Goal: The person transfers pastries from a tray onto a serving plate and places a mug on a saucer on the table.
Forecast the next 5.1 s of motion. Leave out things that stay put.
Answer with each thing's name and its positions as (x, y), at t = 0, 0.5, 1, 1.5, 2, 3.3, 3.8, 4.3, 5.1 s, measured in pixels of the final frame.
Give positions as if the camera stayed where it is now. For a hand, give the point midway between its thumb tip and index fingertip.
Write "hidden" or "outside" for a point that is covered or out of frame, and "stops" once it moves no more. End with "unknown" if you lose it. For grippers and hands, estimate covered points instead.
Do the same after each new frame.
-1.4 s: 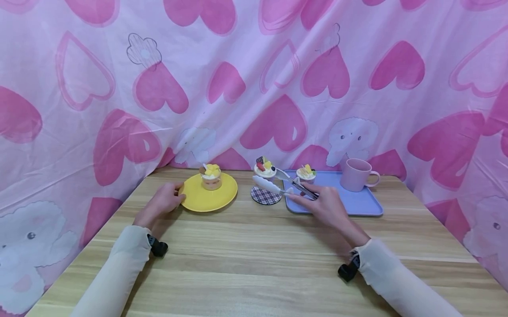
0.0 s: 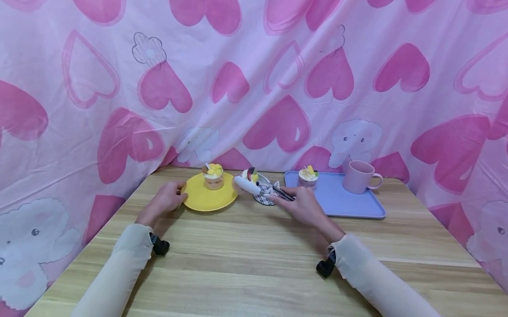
metal tongs with white tips: (267, 189) (259, 189) (251, 188) (245, 186) (241, 184) (237, 184) (240, 189) (244, 191) (245, 195)
cupcake with strawberry and blueberry topping: (250, 180) (243, 183) (235, 185) (231, 183) (228, 181) (221, 182) stops
right hand: (275, 194) (266, 194) (258, 192) (251, 189) (249, 193) (247, 192) (248, 198) (252, 201) (252, 201)

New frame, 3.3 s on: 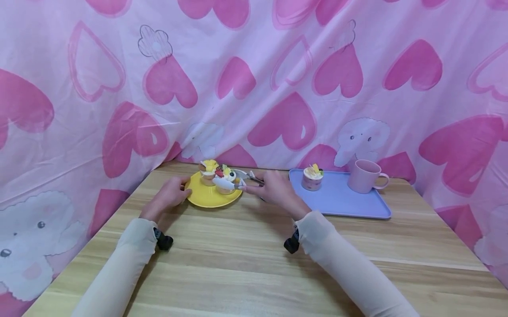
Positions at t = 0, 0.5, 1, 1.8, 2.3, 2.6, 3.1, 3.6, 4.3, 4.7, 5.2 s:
metal tongs with white tips: (242, 181) (245, 187) (249, 189) (250, 193) (255, 193) (260, 191) (272, 187) (287, 185) (297, 186) (303, 184) (313, 183)
right hand: (251, 190) (253, 195) (256, 199) (257, 199) (264, 198) (269, 197) (280, 194) (295, 197) (301, 192) (310, 193) (320, 194)

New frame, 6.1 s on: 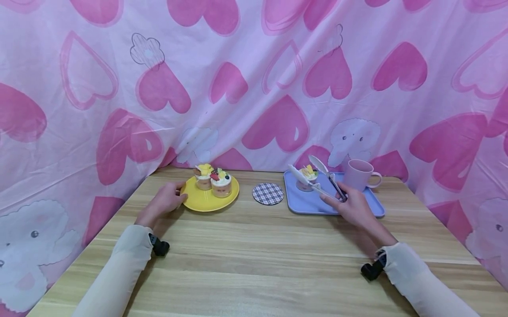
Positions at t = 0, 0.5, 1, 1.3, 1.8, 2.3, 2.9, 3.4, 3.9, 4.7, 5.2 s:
metal tongs with white tips: (322, 183) (320, 188) (320, 190) (320, 190) (320, 190) (319, 189) (304, 192) (295, 194) (286, 195) (266, 195) (258, 196)
cupcake with yellow fruit and green leaf: (307, 178) (307, 178) (307, 178) (307, 178) (306, 177) (304, 176) (284, 179) (275, 182) (266, 184) (249, 184) (241, 186)
right hand: (331, 189) (328, 197) (326, 202) (327, 199) (328, 196) (328, 193) (312, 196) (302, 198) (293, 200) (277, 199) (268, 201)

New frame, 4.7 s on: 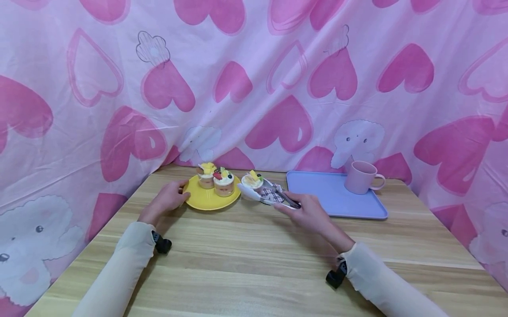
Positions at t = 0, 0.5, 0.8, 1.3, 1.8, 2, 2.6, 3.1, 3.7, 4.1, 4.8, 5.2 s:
metal tongs with white tips: (269, 195) (261, 196) (259, 196) (253, 199) (252, 198) (251, 197) (249, 198) (249, 196) (246, 191) (244, 195) (257, 200) (254, 203)
cupcake with yellow fruit and green leaf: (252, 184) (244, 185) (241, 187) (236, 188) (235, 186) (239, 185) (238, 187) (239, 185) (238, 181) (234, 183) (232, 185) (227, 186)
right hand: (279, 200) (271, 201) (268, 202) (261, 204) (258, 203) (257, 203) (255, 204) (254, 202) (252, 198) (250, 204) (266, 207) (263, 209)

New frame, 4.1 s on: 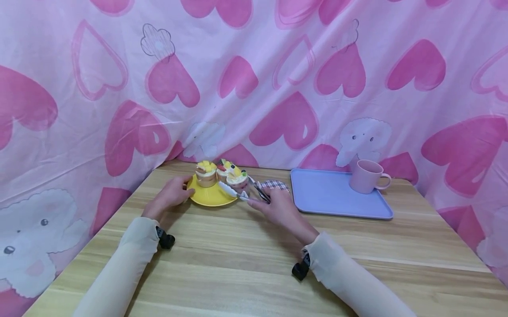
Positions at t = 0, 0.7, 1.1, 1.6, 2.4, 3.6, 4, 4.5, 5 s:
metal tongs with white tips: (248, 193) (261, 198) (257, 200) (252, 199) (261, 197) (301, 195) (315, 197) (338, 202) (360, 208)
cupcake with yellow fruit and green leaf: (237, 180) (236, 182) (230, 183) (222, 186) stops
right hand: (254, 202) (270, 204) (267, 207) (258, 206) (270, 205) (309, 201) (324, 204) (347, 211) (370, 218)

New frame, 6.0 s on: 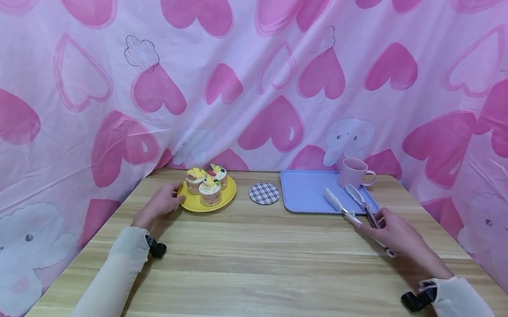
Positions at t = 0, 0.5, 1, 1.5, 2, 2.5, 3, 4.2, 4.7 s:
pink mug: (352, 173) (352, 173) (352, 173) (352, 173) (352, 173) (352, 173) (351, 173) (349, 169) (344, 165)
left hand: (182, 190) (181, 189) (179, 167) (231, 176) (249, 187) (258, 194) stops
right hand: (370, 224) (368, 223) (372, 194) (372, 175) (365, 168) (366, 171) (369, 174) (364, 168) (359, 163)

